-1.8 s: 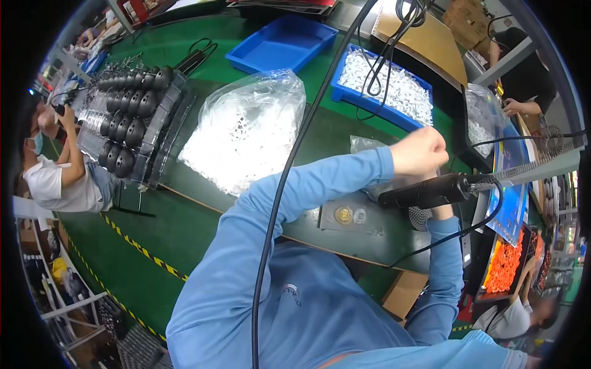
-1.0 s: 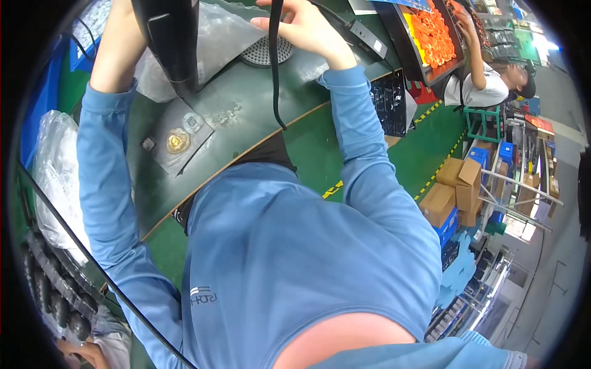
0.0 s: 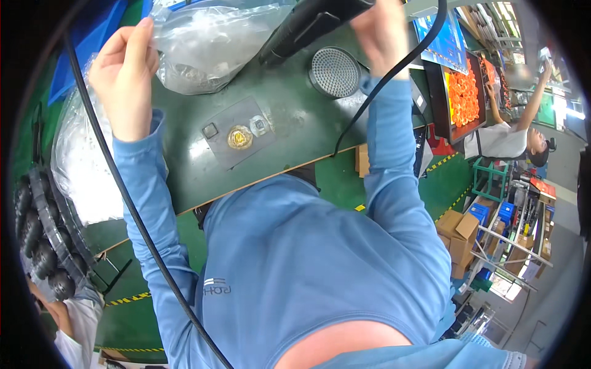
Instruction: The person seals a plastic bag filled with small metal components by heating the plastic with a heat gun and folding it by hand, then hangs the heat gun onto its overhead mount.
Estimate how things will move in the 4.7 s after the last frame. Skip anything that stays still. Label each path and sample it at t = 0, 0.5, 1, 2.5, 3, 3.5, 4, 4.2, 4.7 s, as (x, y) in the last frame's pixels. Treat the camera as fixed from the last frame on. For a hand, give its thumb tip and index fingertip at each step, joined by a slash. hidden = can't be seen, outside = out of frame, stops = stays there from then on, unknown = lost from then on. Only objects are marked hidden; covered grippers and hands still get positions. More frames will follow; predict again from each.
clear plastic bag of small metal parts: (205, 48) (194, 48) (192, 55) (196, 66) (199, 77) (184, 84) (201, 77) (202, 75) (205, 71)
black corded heat gun: (309, 23) (309, 23) (309, 23) (309, 23) (309, 23) (309, 23) (300, 40) (322, 46) (314, 42)
left hand: (148, 19)/(153, 33) (144, 33)/(151, 48) (149, 32)/(158, 43) (157, 50)/(139, 19) (194, 77)/(181, 25) (167, 85)/(166, 39) (162, 78)/(162, 37) (160, 77)/(156, 36) (159, 63)/(156, 29)
right hand: outside (208, 57)/(211, 16) (213, 17)/(213, 11) (195, 28)/(185, 18) (210, 92)/(189, 47) (205, 75)/(204, 31) outside outside (305, 9)/(327, 12)

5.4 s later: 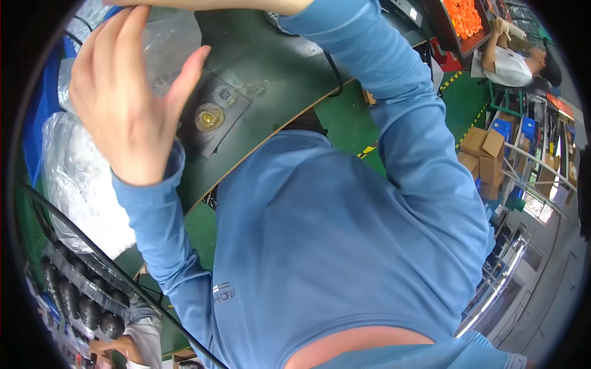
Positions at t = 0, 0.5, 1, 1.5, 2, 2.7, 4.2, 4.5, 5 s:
clear plastic bag of small metal parts: (168, 55) (133, 89) (134, 89) (132, 94) (137, 96) (121, 87) (166, 73) (150, 70) (158, 79)
left hand: (170, 52)/(140, 12) (112, 110)/(101, 116) (107, 120)/(100, 125) (106, 121)/(99, 126) (140, 124)/(127, 100) (189, 119)/(174, 108) (128, 90)/(127, 74) (111, 97)/(115, 82) (112, 102)/(116, 83)

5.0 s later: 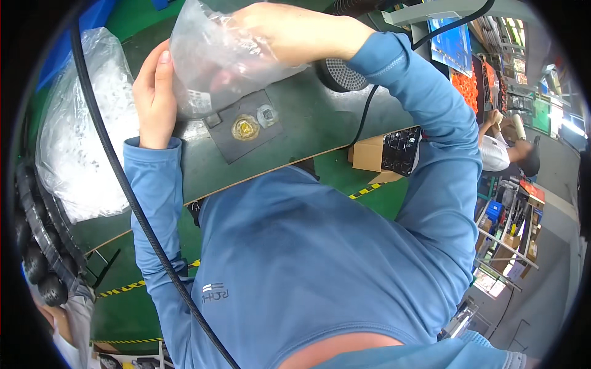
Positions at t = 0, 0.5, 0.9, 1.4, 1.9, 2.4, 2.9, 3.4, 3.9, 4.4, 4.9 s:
clear plastic bag of small metal parts: (217, 63) (205, 66) (180, 60) (195, 53) (204, 56) (207, 57) (208, 60) (200, 55) (218, 60) (221, 61) (252, 71)
left hand: (165, 56)/(173, 40) (148, 55)/(165, 36) (131, 67)/(149, 40) (154, 66)/(162, 37) (156, 66)/(165, 39) (159, 65)/(164, 38) (114, 65)/(166, 34) (129, 61)/(166, 37) (173, 68)/(181, 33) (174, 65)/(176, 30) (259, 58)/(282, 19)
right hand: (232, 57)/(224, 57) (205, 60)/(195, 52) (236, 69)/(228, 58) (245, 61)/(237, 51) (247, 48)/(239, 38) (253, 48)/(246, 36) (203, 74)/(188, 67) (194, 55)/(184, 46) (223, 61)/(212, 50) (241, 54)/(236, 47) (260, 48)/(246, 45)

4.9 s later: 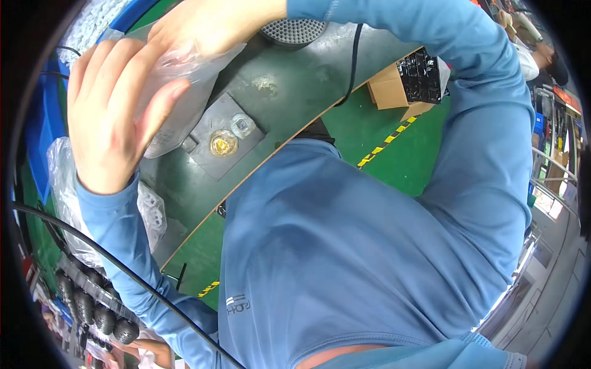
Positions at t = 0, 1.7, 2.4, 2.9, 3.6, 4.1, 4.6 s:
clear plastic bag of small metal parts: (175, 97) (171, 97) (159, 99) (137, 130) (143, 118) (152, 123) (174, 98)
left hand: (168, 87)/(152, 46) (131, 77)/(132, 47) (108, 103)/(101, 97) (76, 147)/(65, 151) (97, 116)/(86, 122) (84, 110)/(92, 128) (104, 81)/(135, 73)
right hand: (175, 68)/(164, 73) (180, 31)/(183, 33) (153, 39)/(148, 45) (129, 50)/(124, 46) (131, 77)/(109, 77) (120, 94)/(121, 86) (118, 80)/(110, 83)

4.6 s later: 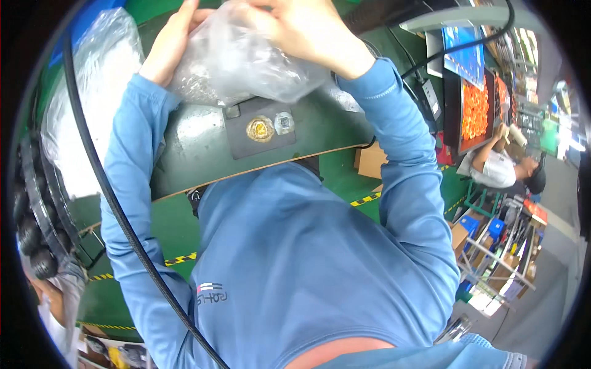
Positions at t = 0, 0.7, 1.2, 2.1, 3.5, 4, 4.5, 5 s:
clear plastic bag of small metal parts: (242, 63) (269, 60) (260, 60) (267, 44) (302, 28) (288, 31) (310, 12) (303, 23)
left hand: (193, 1)/(214, 19) (256, 2)/(271, 24) outside/(252, 31) outside/(260, 13) outside/(255, 29) (285, 81)/(247, 106) (276, 70)/(293, 24) (283, 87)/(286, 73)
right hand: (245, 7)/(232, 2) (297, 48)/(285, 32) (273, 1)/outside outside outside outside outside (341, 12)/outside

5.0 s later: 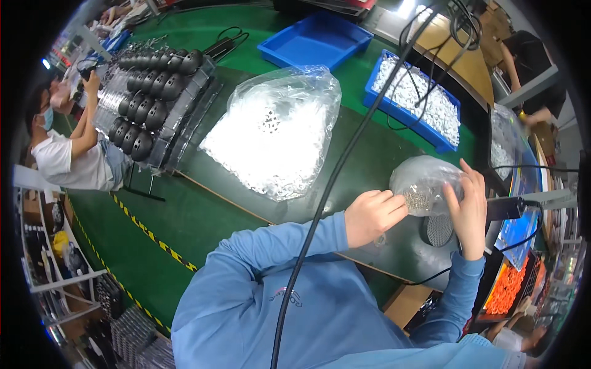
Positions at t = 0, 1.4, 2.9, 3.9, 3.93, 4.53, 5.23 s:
clear plastic bag of small metal parts: (425, 184) (440, 191) (429, 191) (434, 179) (436, 184) (433, 204) (409, 190)
black corded heat gun: (501, 208) (490, 231) (496, 207) stops
left hand: (394, 217)/(402, 210) (425, 205)/(418, 197) (414, 216)/(410, 209) (416, 183)/(409, 180) (419, 182)/(411, 179) (415, 190)/(410, 185) (401, 161)/(399, 155)
right hand: (447, 187)/(459, 177) (536, 207)/(533, 199) (445, 216)/(452, 185) (460, 177)/(459, 179) (465, 180)/(464, 180) (465, 196)/(466, 206) (436, 192)/(443, 192)

